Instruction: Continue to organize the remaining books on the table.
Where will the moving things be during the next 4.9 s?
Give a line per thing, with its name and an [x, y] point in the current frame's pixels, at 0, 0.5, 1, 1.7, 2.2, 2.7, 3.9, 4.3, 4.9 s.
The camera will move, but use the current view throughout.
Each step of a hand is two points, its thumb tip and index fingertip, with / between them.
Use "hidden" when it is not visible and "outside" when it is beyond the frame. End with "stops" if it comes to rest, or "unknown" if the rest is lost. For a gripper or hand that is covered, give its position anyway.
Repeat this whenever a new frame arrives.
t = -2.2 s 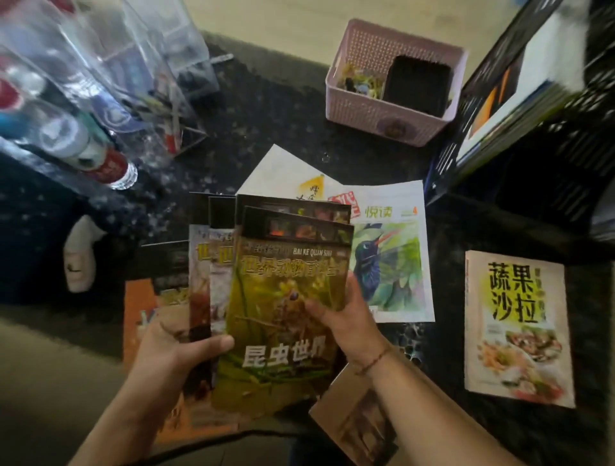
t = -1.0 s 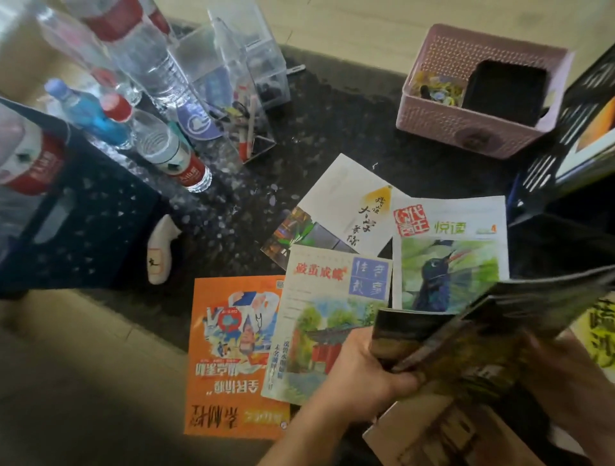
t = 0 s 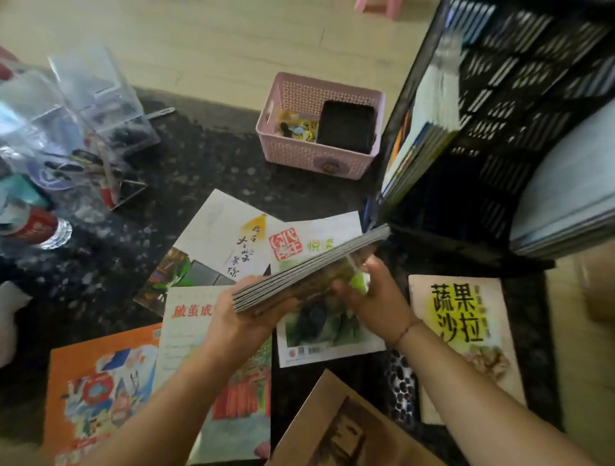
stack of animal encyclopedia booklets: [312, 272] [511, 223] [576, 140] [495, 167] [513, 175] stops
brown book with ink house painting: [348, 434] [348, 434] [348, 434] [348, 434] [348, 434] outside [365, 385] [354, 377] [344, 407]
pale green magazine with red temple: [219, 370] [219, 370] [219, 370] [219, 370] [219, 370] [219, 370] [219, 370] [219, 378] [235, 419]
orange magazine with doctor illustration: [101, 399] [101, 399] [101, 399] [101, 399] [101, 399] [101, 399] [101, 399] [101, 399] outside
left hand: [299, 299]/[286, 290] [486, 268]/[489, 232] [486, 280]/[461, 265] [366, 309]/[346, 301] [313, 323]/[302, 319] outside/[316, 410] [274, 420]/[268, 405] [197, 376]/[154, 329] [141, 401]/[155, 394]
right hand: [329, 273]/[331, 263] [599, 159]/outside outside [504, 116]/[503, 127] [561, 99]/[594, 108] [358, 457]/[372, 402] [376, 408]/[379, 405] [352, 414]/[369, 381] outside/[264, 378]

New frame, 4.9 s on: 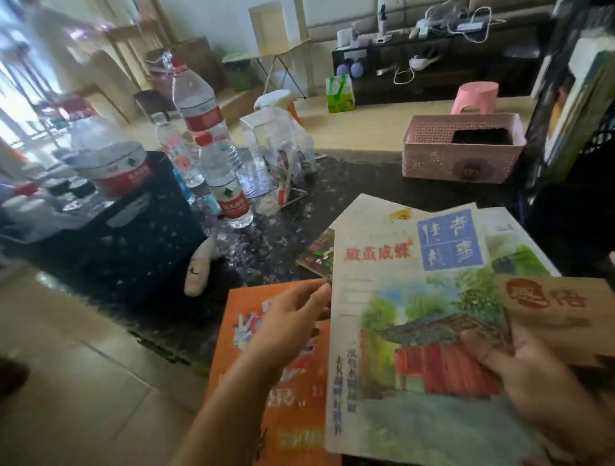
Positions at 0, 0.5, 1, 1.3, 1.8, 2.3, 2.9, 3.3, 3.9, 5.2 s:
pale green magazine with red temple: [423, 341] [412, 358] [509, 289] [554, 322] [563, 318] [548, 329] [589, 330] [592, 254] [604, 161] hidden
orange magazine with doctor illustration: [279, 375] [274, 366] [280, 282] [296, 303] stops
white book with calligraphy and garden photo: [346, 226] [346, 226] [346, 226] [346, 226] [378, 241] [455, 92] [469, 319] [547, 342] [614, 308] hidden
left hand: [332, 288]/[341, 291] [250, 323]/[243, 324] [275, 298]/[276, 281] [424, 282]/[437, 291] [385, 234]/[347, 204] [432, 100]/[437, 88] [438, 263]/[416, 253] [497, 284]/[467, 268] [552, 259]/[569, 229] unknown
right hand: [475, 347]/[453, 304] [418, 333]/[422, 324] [553, 284]/[539, 271] outside/[591, 306] [603, 312]/[600, 296] outside [608, 323]/outside [601, 328]/outside outside unknown

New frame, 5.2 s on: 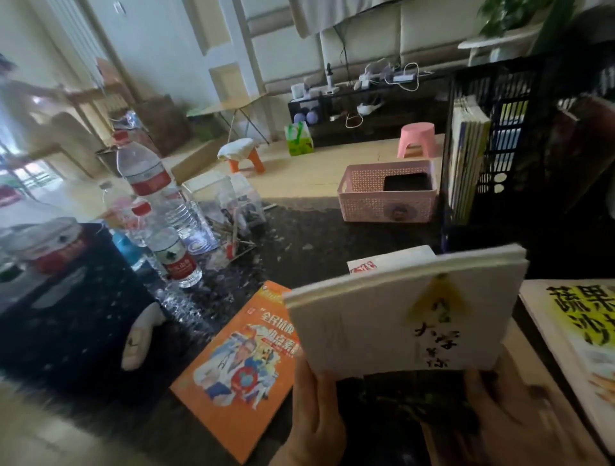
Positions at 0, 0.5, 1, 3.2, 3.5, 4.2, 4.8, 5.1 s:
white book with calligraphy and garden photo: hidden hidden hidden hidden hidden [307, 359] [300, 386] [310, 429]
magazine with blue bird cover: [389, 259] [389, 259] [389, 259] hidden hidden [372, 258] hidden hidden

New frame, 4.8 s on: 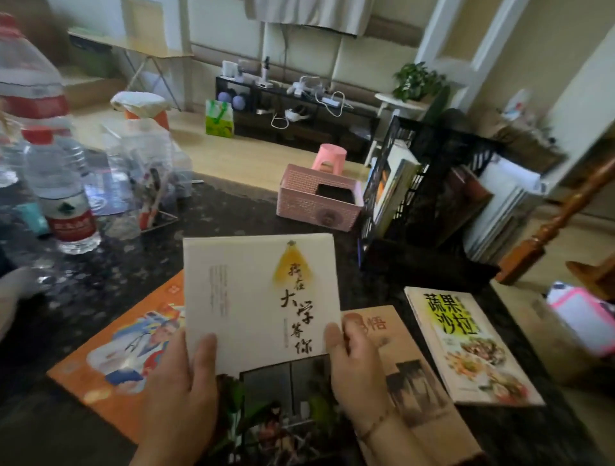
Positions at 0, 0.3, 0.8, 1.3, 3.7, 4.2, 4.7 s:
brown book with ink house painting: [408, 384] [408, 384] [385, 389] [201, 436] [347, 377] [359, 307] [359, 307]
orange magazine with doctor illustration: [135, 360] [135, 360] [135, 360] [135, 360] [168, 343] [259, 358] [372, 377]
white book with calligraphy and garden photo: [269, 360] [257, 404] [242, 414] [184, 359] hidden hidden hidden
left hand: [214, 328]/[217, 319] [206, 367]/[206, 373] [178, 364]/[162, 387] [180, 383]/[175, 379] [224, 316]/[211, 312] unknown
right hand: [327, 317]/[320, 336] [310, 379]/[313, 388] [346, 428]/[367, 412] [167, 405]/[172, 399] [375, 367]/[373, 362] [477, 362]/[520, 382] [508, 379]/[528, 392]

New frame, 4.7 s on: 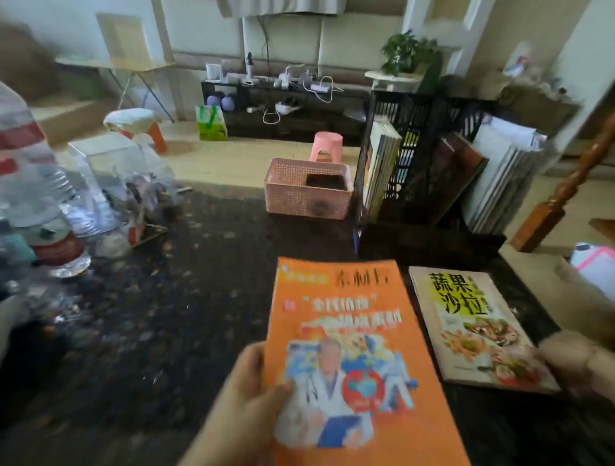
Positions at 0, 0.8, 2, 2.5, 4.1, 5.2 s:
brown book with ink house painting: [346, 299] [346, 299] [346, 299] [346, 299] [440, 358] [368, 379]
orange magazine with doctor illustration: [351, 375] [345, 387] [364, 391] [371, 391] [338, 372] hidden
left hand: [309, 388]/[291, 353] [303, 385]/[297, 382] [332, 374]/[303, 330] [349, 383]/[318, 316] [322, 360]/[299, 321] [328, 373]/[309, 340]
right hand: [526, 356]/[550, 368] [399, 374]/[401, 383] [413, 360]/[407, 337] [418, 352]/[402, 355] [458, 319]/[453, 317] [419, 346]/[413, 349]

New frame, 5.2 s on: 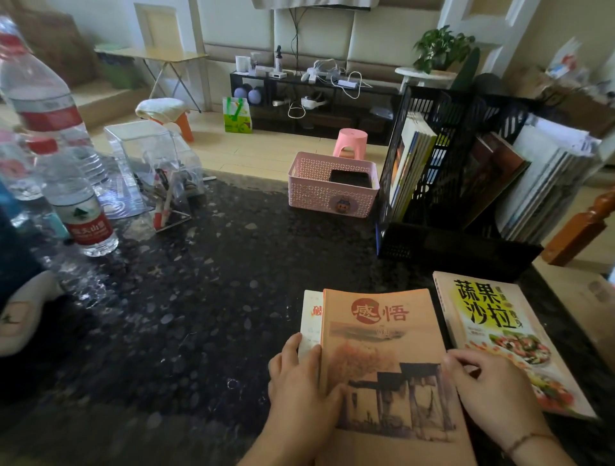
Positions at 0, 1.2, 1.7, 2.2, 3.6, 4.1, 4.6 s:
brown book with ink house painting: [389, 384] [324, 390] [331, 387] [314, 371] [407, 327] [375, 332] [350, 335]
pale green magazine with red temple: [311, 319] [311, 319] hidden hidden [417, 249] hidden hidden
orange magazine with doctor illustration: hidden [408, 406] [409, 398] [401, 405] [410, 271] hidden hidden
white book with calligraphy and garden photo: hidden [400, 336] [430, 371] [488, 348] [415, 282] hidden hidden
left hand: [344, 374]/[326, 338] [290, 360]/[292, 347] [286, 355]/[295, 337] [278, 326]/[289, 304] [354, 346]/[330, 284] unknown
right hand: [442, 354]/[436, 358] [406, 367]/[386, 363] [433, 356]/[438, 349] [537, 326]/[537, 327] [430, 335]/[427, 321] unknown

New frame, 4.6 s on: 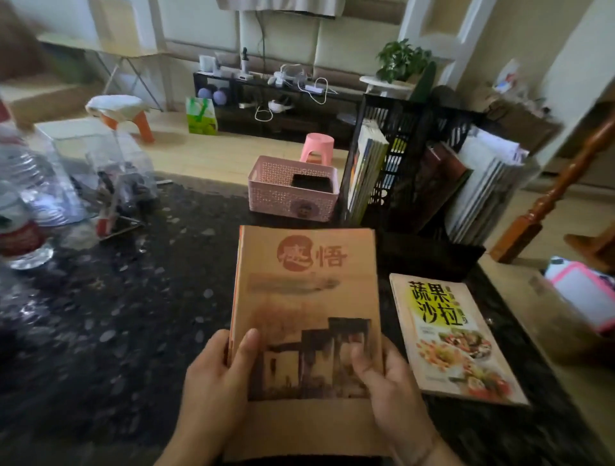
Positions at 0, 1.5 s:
brown book with ink house painting: [306, 341] [306, 395]

